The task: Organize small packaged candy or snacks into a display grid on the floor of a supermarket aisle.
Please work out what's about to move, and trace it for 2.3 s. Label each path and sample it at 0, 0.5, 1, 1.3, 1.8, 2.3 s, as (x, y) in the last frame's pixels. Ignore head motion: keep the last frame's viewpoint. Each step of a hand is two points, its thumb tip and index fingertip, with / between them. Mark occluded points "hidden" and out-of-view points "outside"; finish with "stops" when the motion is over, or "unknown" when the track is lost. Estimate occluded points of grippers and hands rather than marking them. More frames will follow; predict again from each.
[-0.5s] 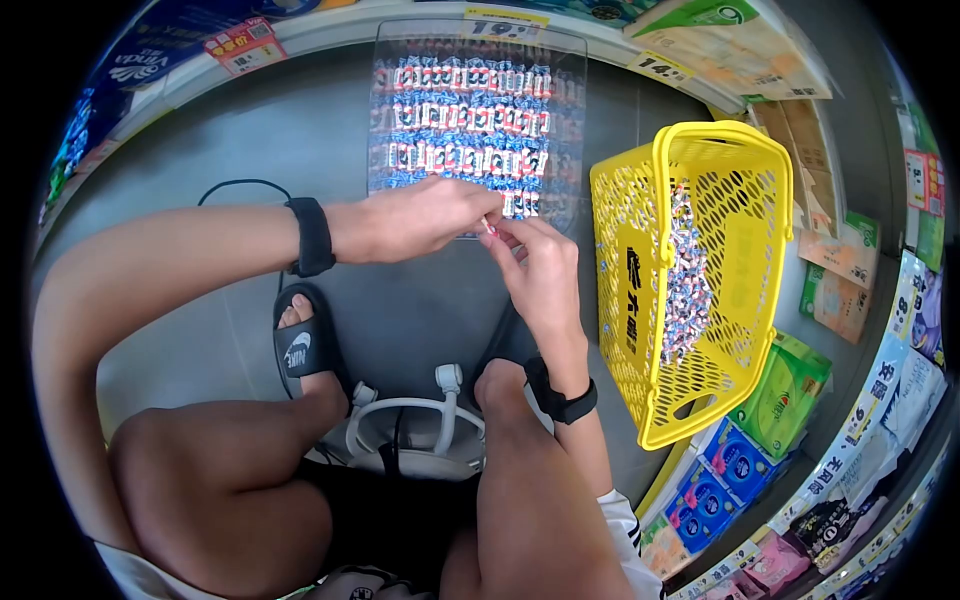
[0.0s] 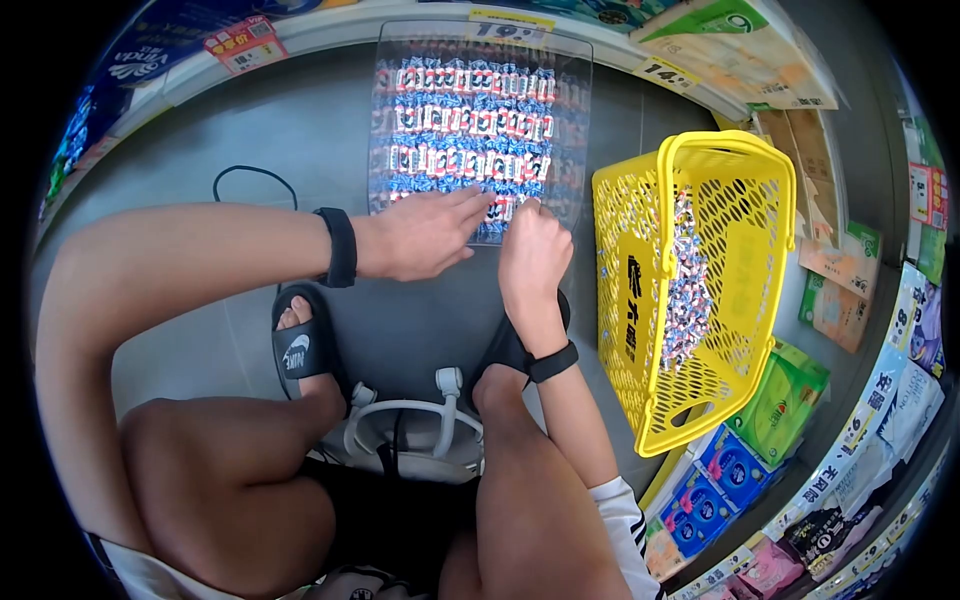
left hand: (464, 246)/(483, 200) (469, 263)/(486, 214) (473, 264)/(468, 218) (473, 262)/(466, 223) (476, 263)/(479, 219) (577, 357)/(576, 328)
right hand: (526, 218)/(527, 217) (517, 210)/(514, 215) (517, 212)/(515, 217) (519, 212)/(517, 216) (519, 209)/(524, 208) (632, 282)/(637, 272)

